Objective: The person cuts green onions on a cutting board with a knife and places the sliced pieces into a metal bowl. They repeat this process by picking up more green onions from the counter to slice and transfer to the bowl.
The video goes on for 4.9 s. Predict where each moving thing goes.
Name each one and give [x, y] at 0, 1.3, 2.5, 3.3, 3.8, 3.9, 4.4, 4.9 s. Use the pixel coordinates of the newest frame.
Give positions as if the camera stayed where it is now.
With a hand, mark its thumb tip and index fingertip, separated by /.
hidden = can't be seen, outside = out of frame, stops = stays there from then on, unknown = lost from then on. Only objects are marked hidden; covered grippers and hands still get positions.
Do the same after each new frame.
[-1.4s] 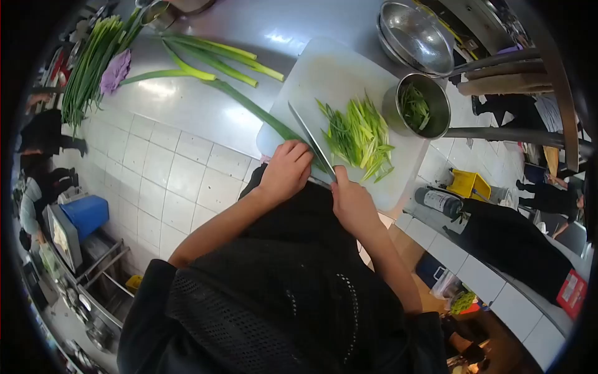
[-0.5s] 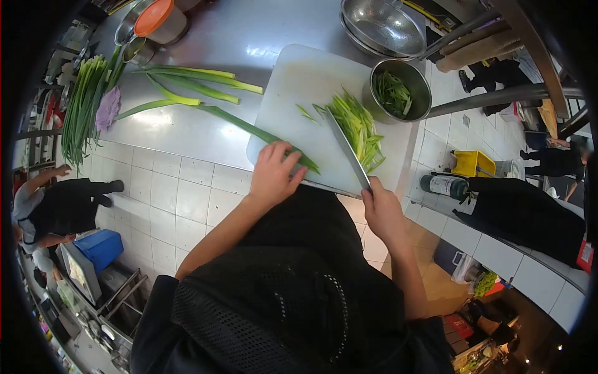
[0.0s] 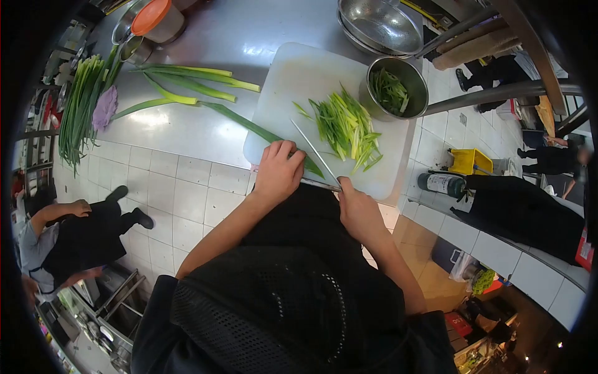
steel cleaver: [317, 153] [296, 142] [268, 147] [312, 130] [273, 138] [280, 128] [270, 112] [318, 131]
long dark green onion leaf: [262, 133] [256, 125] [257, 115] [257, 106] [257, 105] [257, 105] [256, 102] [267, 121]
left hand: [300, 164]/[303, 154] [282, 161]/[286, 150] [265, 144]/[268, 135] [267, 133]/[271, 126] [266, 133]/[269, 126] [266, 133]/[269, 126] [261, 130]/[264, 122] [273, 156]/[282, 147]
right hand: [338, 194]/[341, 181] [314, 177]/[319, 170] [270, 206]/[281, 176] [312, 169]/[318, 161] [276, 202]/[285, 174] [284, 186]/[290, 163] [278, 153]/[283, 138] [315, 184]/[323, 178]

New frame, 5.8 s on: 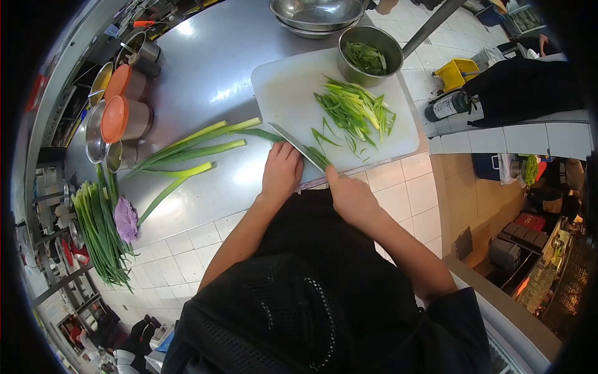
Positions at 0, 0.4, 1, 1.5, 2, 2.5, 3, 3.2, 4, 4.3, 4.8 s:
steel cleaver: [299, 147] [287, 139] [309, 142] [289, 139] [302, 139] [313, 161] [286, 138] [302, 144] [302, 158] [285, 140] [329, 121]
long dark green onion leaf: [282, 142] [278, 139] [289, 144] [284, 142] [284, 144] [293, 146] [283, 140] [285, 141] [292, 146] [285, 143] [297, 149]
left hand: [301, 160]/[302, 150] [295, 161]/[297, 149] [301, 156]/[302, 149] [296, 157]/[296, 149] [290, 154]/[285, 146] [300, 159]/[298, 151] [295, 159]/[295, 150] [290, 152]/[286, 143] [293, 156]/[293, 150] [293, 157]/[292, 150] [305, 164]/[306, 157]
right hand: [336, 188]/[333, 175] [323, 176]/[321, 162] [345, 177]/[345, 164] [329, 178]/[327, 163] [332, 168]/[332, 158] [348, 207]/[342, 188] [321, 177]/[319, 163] [335, 177]/[335, 164] [338, 204]/[335, 189] [322, 185]/[319, 169] [353, 156]/[353, 142]

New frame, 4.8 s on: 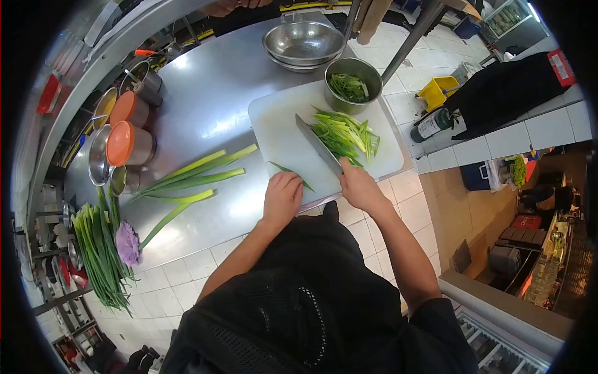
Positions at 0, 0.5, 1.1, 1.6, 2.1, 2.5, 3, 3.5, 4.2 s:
steel cleaver: [320, 147] [295, 176] [285, 166] [276, 165] [279, 177] [299, 172] [312, 172] stops
small red sachet: hidden [225, 83] [225, 83] [225, 83] [225, 83] [225, 83] [225, 83] [251, 107] [262, 106]
left hand: [300, 187]/[301, 181] [286, 179]/[287, 173] [282, 175]/[282, 169] [222, 146]/[222, 143] [226, 143]/[227, 136] [261, 136]/[262, 130] [243, 134]/[240, 128] [252, 117]/[250, 110] [261, 116]/[260, 113]
right hand: [343, 177]/[342, 164] [327, 217]/[322, 200] [307, 202]/[308, 190] [290, 201]/[293, 189] [278, 216]/[285, 203] [296, 211]/[301, 202] [315, 209]/[320, 200] [320, 205]/[325, 197] [322, 201]/[326, 191]

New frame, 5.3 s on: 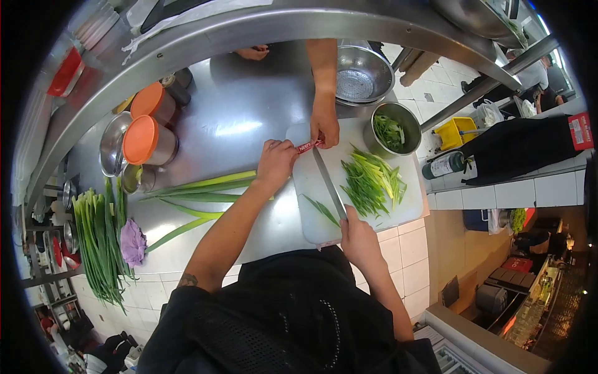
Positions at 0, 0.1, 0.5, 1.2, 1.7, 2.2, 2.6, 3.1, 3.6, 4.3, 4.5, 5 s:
steel cleaver: [330, 185] [320, 174] [310, 167] [307, 157] [308, 186] [308, 190] [308, 190] [308, 190] [308, 182] [345, 204] [346, 202] [339, 219]
small red sachet: [306, 147] [304, 147] [302, 144] [251, 131] [264, 206] [397, 198] [459, 178] hidden hidden hidden hidden hidden
left hand: [295, 155]/[296, 156] [296, 154]/[296, 154] [291, 158]/[294, 156] [256, 128]/[260, 131] [266, 197]/[269, 195] [379, 187]/[379, 190] [366, 190]/[363, 183] [289, 186]/[280, 180] [292, 191]/[288, 185] [306, 204]/[310, 199] [314, 217]/[321, 211] [315, 211]/[316, 205]
right hand: [343, 222]/[347, 209] [336, 211]/[339, 197] [326, 200]/[329, 187] [320, 193]/[325, 183] [324, 222]/[328, 204] [383, 194]/[382, 187] [448, 170]/[447, 166] [421, 182]/[424, 187] [344, 223]/[337, 203] [361, 238]/[363, 231] [364, 235]/[365, 229] [361, 254]/[361, 244]

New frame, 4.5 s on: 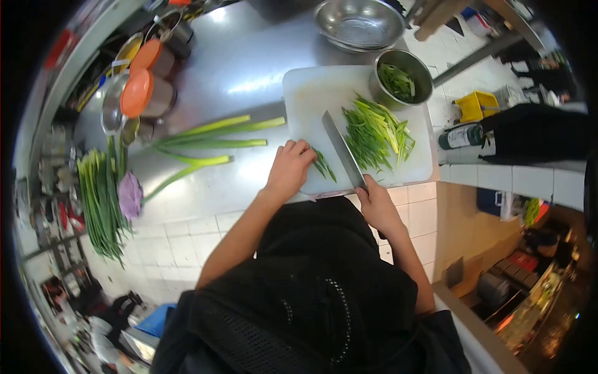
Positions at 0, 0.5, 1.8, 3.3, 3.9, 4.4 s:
steel cleaver: [344, 151] [333, 168] [355, 155] [376, 144] [425, 114] [452, 118]
long dark green onion leaf: [321, 163] [315, 163] [437, 123] hidden hidden hidden
pile of sliced green onion: [377, 134] [377, 134] [377, 134] [348, 101] [410, 72] [398, 73]
left hand: [305, 164]/[313, 158] [305, 157]/[306, 150] [452, 126]/[451, 122] [365, 116]/[354, 104] [430, 87]/[424, 81] [412, 85]/[409, 77]
right hand: [359, 188]/[362, 183] [353, 209]/[354, 198] [397, 185]/[393, 179] [394, 181]/[387, 165] [437, 125]/[439, 135] [484, 154]/[479, 162]

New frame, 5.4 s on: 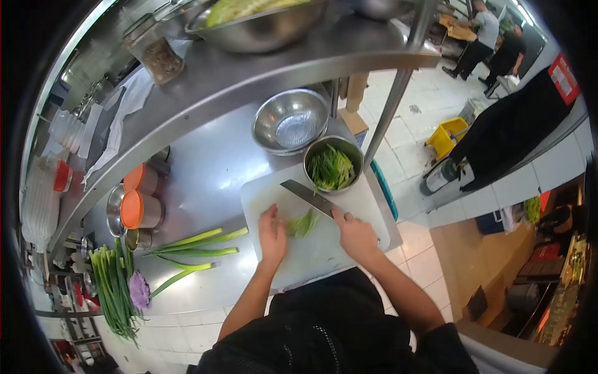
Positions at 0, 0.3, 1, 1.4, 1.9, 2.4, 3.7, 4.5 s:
steel cleaver: [310, 197] [344, 228] [347, 253] [328, 245] [360, 175] [361, 230] [302, 260] [301, 255]
green onion stalk with yellow-green base: [184, 266] [184, 266] [184, 266] [184, 266] [184, 266] [184, 266] [180, 257] [257, 257]
left hand: [283, 222]/[280, 208] [302, 236]/[286, 214] [315, 255]/[319, 238] [317, 248]/[318, 230] [323, 160]/[319, 141] [325, 262]/[325, 253] [187, 261]/[184, 252] [273, 271]/[274, 263]
right hand: [346, 231]/[336, 211] [371, 259]/[368, 252] [355, 284]/[351, 286] [337, 280]/[334, 282] [363, 216]/[362, 190] [391, 269]/[386, 247] [342, 276]/[334, 265] [330, 281]/[327, 270]

